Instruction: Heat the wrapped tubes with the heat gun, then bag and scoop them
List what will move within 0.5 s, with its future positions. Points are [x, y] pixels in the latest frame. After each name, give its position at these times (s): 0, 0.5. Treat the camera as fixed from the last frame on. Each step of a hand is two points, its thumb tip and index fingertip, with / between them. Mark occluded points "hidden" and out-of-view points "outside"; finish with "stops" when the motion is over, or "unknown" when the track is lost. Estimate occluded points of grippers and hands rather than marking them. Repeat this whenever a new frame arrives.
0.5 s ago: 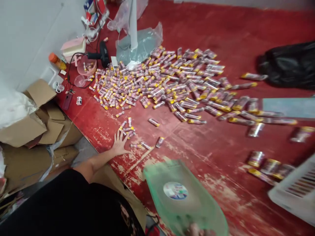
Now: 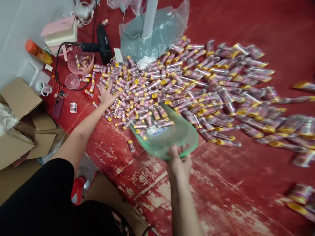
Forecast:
green plastic scoop: [165, 132] [170, 127]
bunch of wrapped pink and yellow tubes: [135, 103] [157, 119]
left hand: [122, 92]/[111, 82] [159, 112]/[150, 101]
right hand: [173, 146]/[180, 144] [179, 140]/[181, 134]

